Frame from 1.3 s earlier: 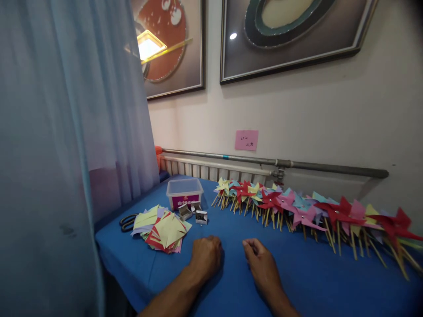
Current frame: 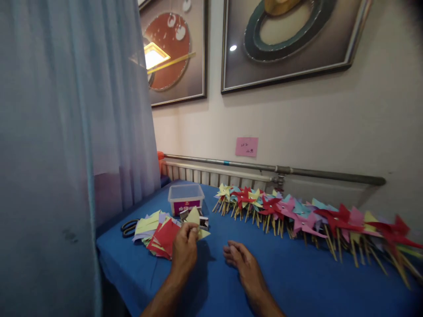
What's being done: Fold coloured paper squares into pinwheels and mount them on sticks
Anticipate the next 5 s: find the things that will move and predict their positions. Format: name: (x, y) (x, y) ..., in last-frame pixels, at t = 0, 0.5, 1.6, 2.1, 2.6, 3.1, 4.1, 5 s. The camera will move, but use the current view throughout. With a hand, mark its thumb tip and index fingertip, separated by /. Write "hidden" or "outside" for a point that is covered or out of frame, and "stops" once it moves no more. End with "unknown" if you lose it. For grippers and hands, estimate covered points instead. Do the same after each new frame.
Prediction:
pale yellow pinwheel paper: (196, 224) (249, 239) (246, 246) (260, 243) (258, 239) (257, 238) (251, 241) (244, 246)
left hand: (194, 227)/(198, 228) (233, 227)/(236, 226) (243, 237)/(237, 238) (242, 250)/(253, 246) (250, 249)/(251, 253) (243, 241)/(246, 248) (240, 236)/(235, 231) (242, 245)/(238, 235)
right hand: (230, 244)/(227, 244) (252, 236)/(244, 234) (248, 238)/(240, 234) (256, 239)/(256, 236) (254, 241)/(254, 234) (253, 239)/(251, 228) (248, 242)/(251, 236) (245, 243)/(242, 239)

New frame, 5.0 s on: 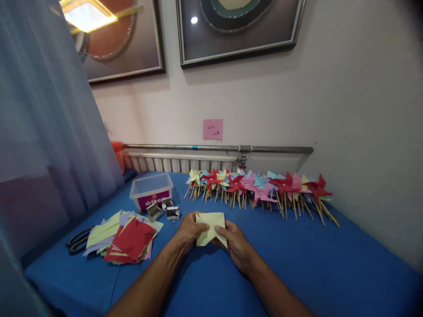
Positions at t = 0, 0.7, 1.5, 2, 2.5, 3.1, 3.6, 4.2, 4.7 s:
pale yellow pinwheel paper: (211, 228) (215, 229) (220, 225) (217, 226) (216, 226) (213, 228) (215, 228) (221, 225) (222, 225)
left hand: (211, 227)/(207, 217) (213, 226)/(210, 220) (212, 228)/(212, 228) (212, 227)/(210, 228) (210, 227)/(209, 228) (204, 218)/(204, 220) (203, 220)/(206, 221) (210, 223)/(216, 222) (211, 222)/(216, 224)

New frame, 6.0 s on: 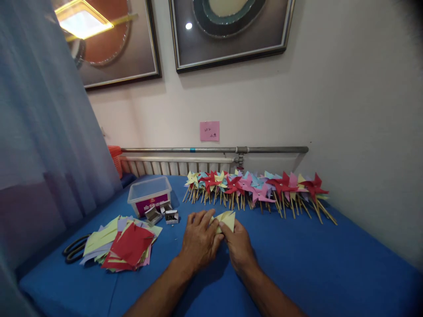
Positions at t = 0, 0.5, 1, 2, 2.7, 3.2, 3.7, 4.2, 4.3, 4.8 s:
pale yellow pinwheel paper: (224, 222) (218, 224) (213, 227) (209, 229) stops
left hand: (219, 232)/(220, 222) (207, 217)/(208, 221) (215, 227)/(212, 225) (207, 227)/(203, 229) (209, 228)/(206, 227) (210, 230)/(209, 230) (207, 228)/(205, 229) (208, 231)/(209, 231) (209, 230)/(210, 230) (213, 229)/(209, 229)

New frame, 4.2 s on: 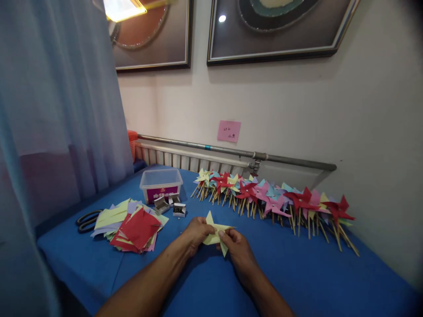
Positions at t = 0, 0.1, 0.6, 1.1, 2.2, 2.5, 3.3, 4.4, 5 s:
left hand: (217, 232)/(218, 232) (218, 232)/(218, 231) (222, 231)/(218, 230) (221, 231)/(216, 231) (221, 231)/(219, 231) (204, 214)/(202, 217) (176, 215)/(177, 217) (210, 226)/(208, 228) (225, 232)/(218, 231)

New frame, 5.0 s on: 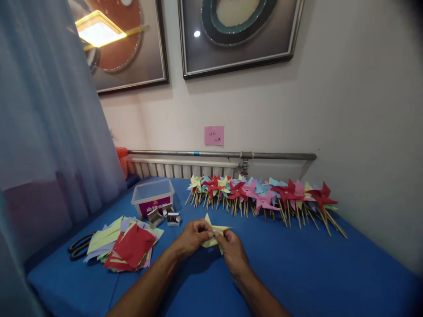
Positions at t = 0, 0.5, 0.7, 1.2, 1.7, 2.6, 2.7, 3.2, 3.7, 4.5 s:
left hand: (216, 235)/(211, 235) (213, 234)/(209, 235) (213, 233)/(208, 235) (211, 234)/(208, 236) (211, 236)/(210, 238) (208, 234)/(208, 237) (208, 234)/(208, 237) (208, 233)/(208, 237) (205, 227)/(202, 227) (212, 236)/(211, 236)

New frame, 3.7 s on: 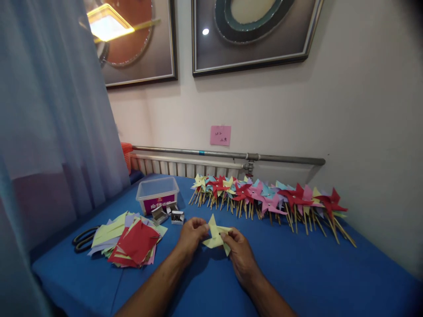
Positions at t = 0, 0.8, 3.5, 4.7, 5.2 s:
pale yellow pinwheel paper: (217, 236) (214, 240) (213, 244) (227, 232) (225, 233)
thin wooden stick: hidden hidden hidden (205, 221) (215, 232)
left hand: (210, 227)/(207, 227) (218, 237)/(216, 237) unknown
right hand: (218, 230)/(219, 233) (213, 233)/(216, 232) (215, 239)/(217, 239) (227, 227)/(229, 227) (225, 229)/(227, 228)

